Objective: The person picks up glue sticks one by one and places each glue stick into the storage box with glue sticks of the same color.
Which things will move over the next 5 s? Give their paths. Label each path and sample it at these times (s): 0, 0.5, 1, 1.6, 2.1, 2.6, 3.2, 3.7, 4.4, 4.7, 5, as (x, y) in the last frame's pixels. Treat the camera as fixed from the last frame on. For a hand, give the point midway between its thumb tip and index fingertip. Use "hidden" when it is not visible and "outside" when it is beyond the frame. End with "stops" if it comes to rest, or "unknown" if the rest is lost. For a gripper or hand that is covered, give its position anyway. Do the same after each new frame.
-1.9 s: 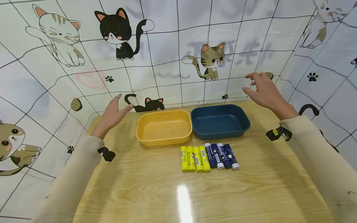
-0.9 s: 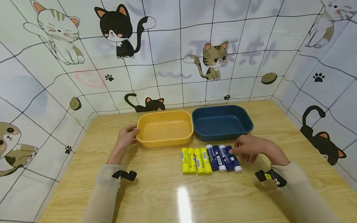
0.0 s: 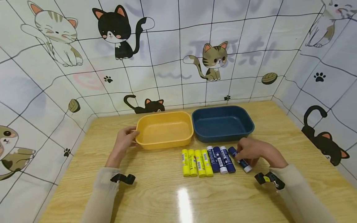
dark blue glue stick: (240, 160) (246, 153) (247, 135) (243, 120) (242, 111) (241, 110) (241, 112) (239, 112) (240, 122) stops
right hand: (239, 159) (244, 152) (247, 134) (244, 120) (243, 109) (242, 108) (240, 105) (236, 107) (236, 114) stops

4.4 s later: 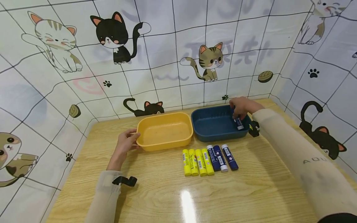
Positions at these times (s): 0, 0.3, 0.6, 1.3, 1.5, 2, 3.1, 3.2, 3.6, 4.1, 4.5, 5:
right hand: (234, 113) (234, 114) (234, 115) (236, 119) (236, 120) (236, 118) (229, 118) (229, 121) (226, 137) (228, 146) (226, 149) (225, 151)

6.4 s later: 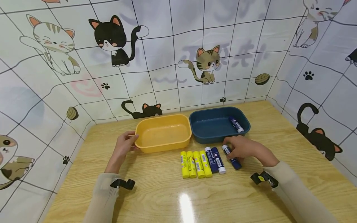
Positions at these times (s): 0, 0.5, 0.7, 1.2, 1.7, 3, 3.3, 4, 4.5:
dark blue glue stick: (231, 157) (234, 156) (234, 156) (237, 152) (236, 149) (235, 128) (234, 121) (230, 112) (230, 113)
right hand: (227, 153) (228, 153) (228, 152) (230, 149) (231, 144) (232, 124) (231, 118) (227, 109) (228, 109)

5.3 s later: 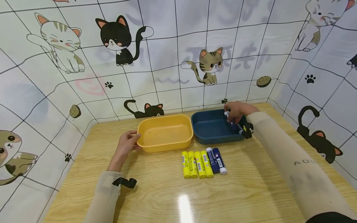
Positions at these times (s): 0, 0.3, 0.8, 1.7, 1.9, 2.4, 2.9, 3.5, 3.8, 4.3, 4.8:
right hand: (228, 116) (229, 119) (230, 119) (230, 121) (229, 118) (226, 117) (223, 132) (219, 149) (218, 150) (217, 154) (218, 155)

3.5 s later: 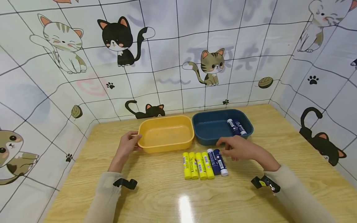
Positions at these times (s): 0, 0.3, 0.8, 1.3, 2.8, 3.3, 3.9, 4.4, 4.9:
dark blue glue stick: (220, 162) (220, 162) (221, 163) (221, 162) (231, 152) (229, 141) (229, 128) (230, 121) (229, 118)
right hand: (220, 151) (219, 151) (218, 156) (219, 157) (226, 147) (226, 136) (226, 124) (227, 116) (227, 114)

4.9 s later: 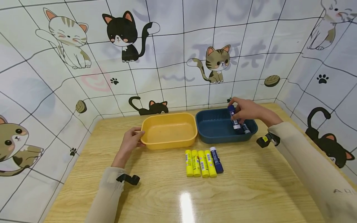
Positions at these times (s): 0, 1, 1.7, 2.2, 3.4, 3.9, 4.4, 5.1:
dark blue glue stick: (234, 117) (233, 121) (233, 126) stops
right hand: (231, 113) (230, 116) (231, 121) (231, 122) (220, 138) (216, 149) (214, 153) (214, 153)

